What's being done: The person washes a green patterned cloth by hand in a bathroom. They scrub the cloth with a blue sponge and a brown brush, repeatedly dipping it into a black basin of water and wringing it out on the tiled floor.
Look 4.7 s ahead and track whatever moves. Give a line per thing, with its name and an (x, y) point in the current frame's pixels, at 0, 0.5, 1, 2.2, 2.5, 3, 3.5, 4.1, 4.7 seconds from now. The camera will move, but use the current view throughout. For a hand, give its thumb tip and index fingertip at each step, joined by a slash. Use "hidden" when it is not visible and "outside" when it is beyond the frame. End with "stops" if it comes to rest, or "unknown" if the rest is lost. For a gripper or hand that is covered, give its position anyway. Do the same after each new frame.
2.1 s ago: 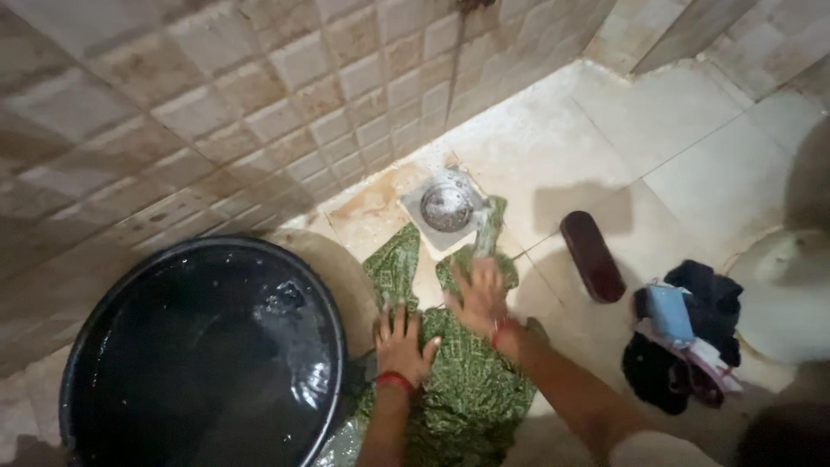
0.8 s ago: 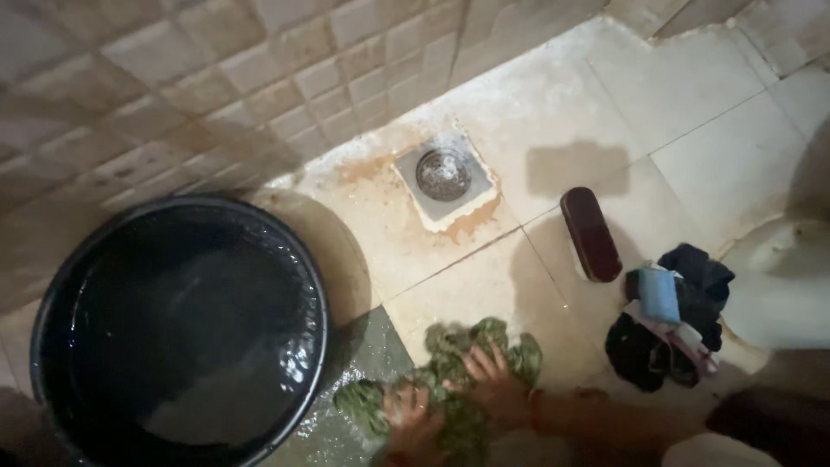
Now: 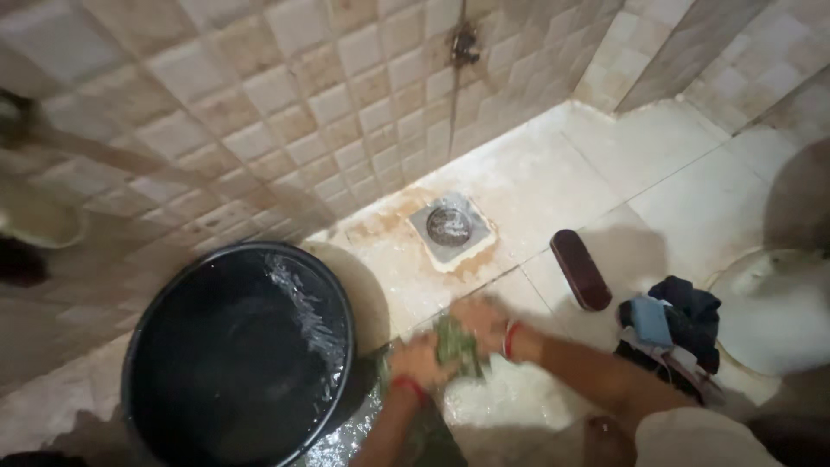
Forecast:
green patterned cloth: (450, 350) (424, 292) (412, 303) (411, 303) (429, 298) (413, 281) (414, 290) (424, 295) (430, 330)
left hand: (463, 363)/(438, 333) (392, 416)/(395, 409) (221, 385)/(244, 379) (237, 385)/(264, 379) (377, 307)/(385, 300) (432, 364)/(423, 343) (430, 366)/(425, 338) (453, 378)/(439, 368) (432, 409)/(440, 415)
right hand: (455, 343)/(454, 324) (516, 376)/(493, 354) (442, 356)/(431, 316) (438, 355)/(429, 315) (444, 325)/(441, 302) (443, 338)/(435, 310) (443, 344)/(431, 316) (448, 390)/(443, 372) (443, 370)/(436, 345)

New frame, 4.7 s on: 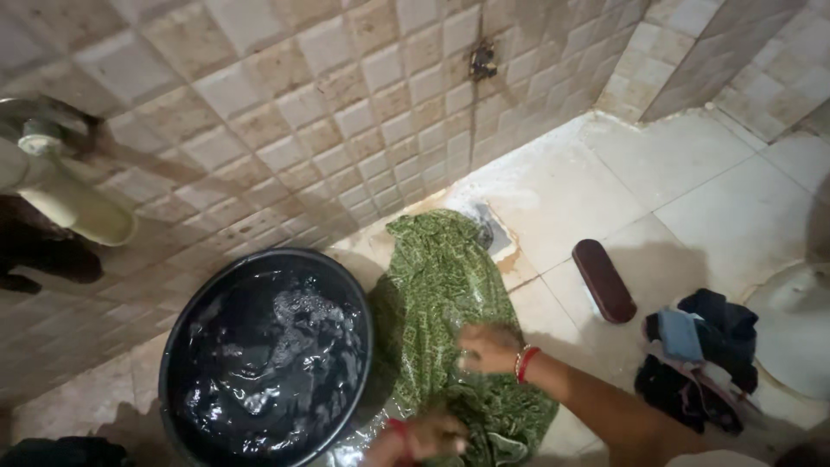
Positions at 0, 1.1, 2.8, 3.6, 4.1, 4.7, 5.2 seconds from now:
green patterned cloth: (454, 331) (456, 332) (474, 360) (484, 415) (485, 401) (437, 245) (448, 345)
left hand: (457, 411)/(464, 418) (303, 334)/(331, 322) (469, 331)/(447, 295) (485, 442)/(470, 408) (483, 405)/(468, 381) (411, 335)/(412, 292) (262, 384)/(268, 395)
right hand: (468, 372)/(460, 347) (466, 346)/(458, 313) (463, 320)/(455, 295) (502, 406)/(492, 390) (487, 399)/(480, 372) (503, 296)/(474, 265) (516, 382)/(502, 364)

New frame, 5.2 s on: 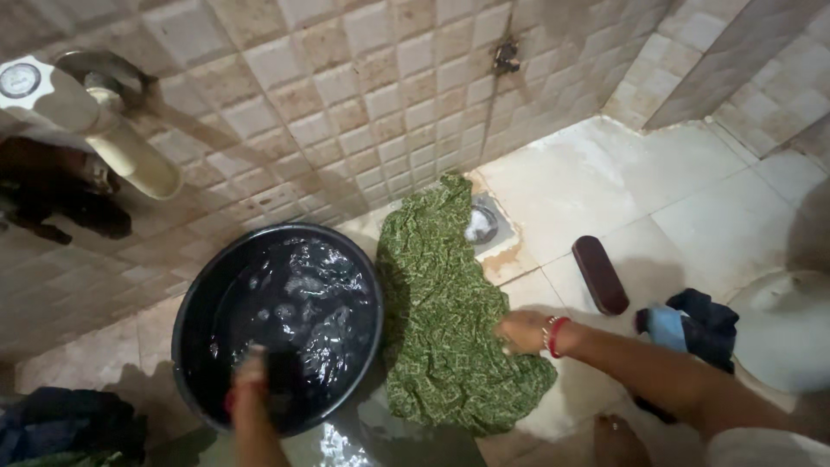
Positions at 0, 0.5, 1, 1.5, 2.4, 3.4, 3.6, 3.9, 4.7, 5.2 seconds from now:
green patterned cloth: (447, 318) (448, 311) (466, 356) (520, 419) outside outside outside outside outside outside
left hand: (277, 340)/(280, 352) (472, 357)/(471, 355) outside/(425, 462) (497, 415)/(496, 421) outside outside/(358, 449) outside/(420, 435) outside/(434, 458) outside outside
right hand: (506, 353)/(495, 337) (495, 349)/(499, 318) (528, 376)/(537, 369) (599, 385)/(581, 361) (502, 407)/(488, 389) (541, 418)/(524, 407) outside/(493, 464) outside/(530, 435) (474, 442)/(467, 435) (473, 449)/(477, 431)

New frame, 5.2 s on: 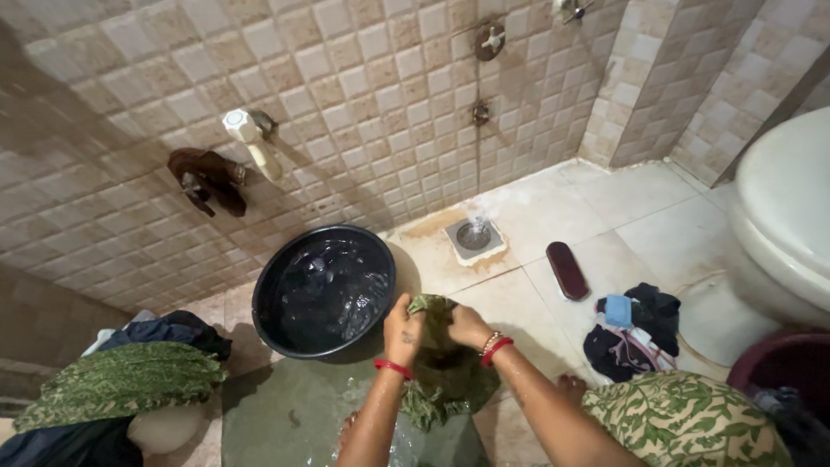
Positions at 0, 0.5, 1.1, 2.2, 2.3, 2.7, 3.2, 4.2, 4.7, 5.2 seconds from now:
green patterned cloth: (441, 357) (458, 345) (454, 352) (460, 339) (463, 340) (457, 342) (421, 328) (430, 353) (442, 331) (423, 361)
left hand: (419, 307)/(414, 301) (446, 328)/(446, 321) (507, 362)/(513, 344) (462, 338)/(461, 330) (477, 350)/(471, 342) (441, 328)/(438, 324) (305, 323)/(318, 330) (398, 327)/(384, 311) (399, 313)/(406, 308) (376, 302)/(384, 299)
right hand: (444, 328)/(448, 321) (449, 309)/(450, 304) (445, 334)/(441, 328) (438, 315)/(431, 310) (439, 309)/(432, 304) (432, 309)/(425, 305) (532, 227)/(527, 221) (455, 288)/(449, 285) (481, 268)/(487, 251) (433, 326)/(431, 293)

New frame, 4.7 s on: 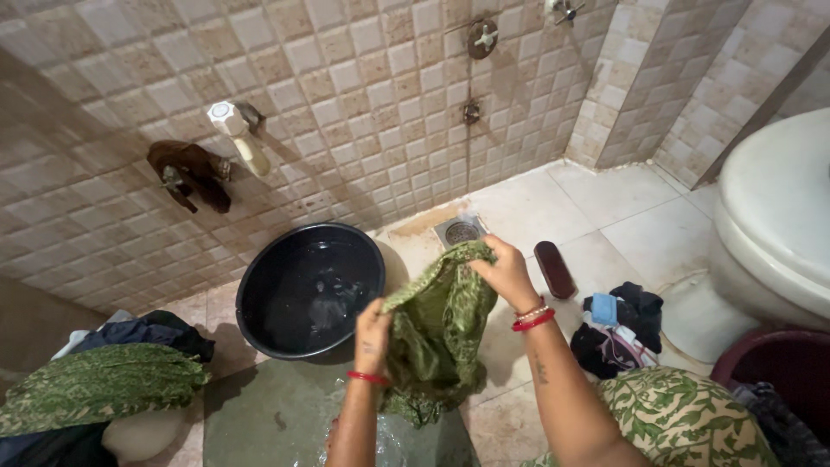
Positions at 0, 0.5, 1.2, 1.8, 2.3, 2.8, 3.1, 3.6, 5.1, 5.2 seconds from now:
green patterned cloth: (434, 331) (417, 360) (428, 363) (424, 353) (443, 311) (450, 320) (438, 333) (412, 355) (456, 269) (456, 269)
left hand: (392, 313)/(398, 308) (369, 302)/(376, 299) (405, 330)/(397, 296) (408, 294)/(412, 269) (447, 321)/(435, 313) (442, 337)/(436, 313) (436, 339)/(437, 323) (355, 304)/(358, 308) (436, 312)/(441, 298) (427, 308)/(430, 295)
right hand: (474, 268)/(480, 250) (426, 325)/(423, 293) (421, 298)/(423, 306) (414, 328)/(413, 326) (434, 258)/(423, 251) (429, 262)/(416, 253) (412, 288)/(399, 278) (384, 324)/(368, 315) (464, 127)/(452, 117) (483, 120)/(471, 109)

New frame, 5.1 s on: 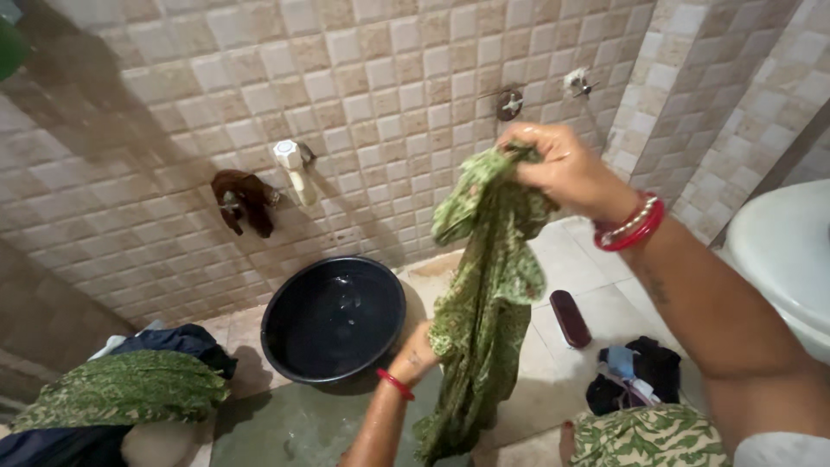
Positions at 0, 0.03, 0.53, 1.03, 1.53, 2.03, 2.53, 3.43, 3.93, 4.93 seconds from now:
green patterned cloth: (482, 298) (482, 299) (466, 290) (450, 207) (471, 127) (458, 283) (461, 303) (457, 310) (460, 316) (457, 319)
brown scrub brush: (569, 318) (569, 318) (569, 318) (569, 318) (569, 318) (569, 318) (556, 303) (538, 284) stops
blue sponge: (620, 361) (620, 361) (620, 361) (620, 361) (620, 361) (620, 361) (620, 361) (627, 362) (558, 331) (442, 285)
left hand: (459, 341)/(464, 328) (451, 336)/(454, 325) (375, 287)/(355, 274) (275, 173)/(258, 158) (306, 41)/(317, 23) (412, 342)/(423, 340) (372, 304)/(369, 309) (472, 370)/(479, 361) (475, 397)/(479, 379) (465, 420)/(468, 397)
right hand: (506, 170)/(497, 163) (521, 167)/(511, 158) (590, 159)/(596, 149) unknown

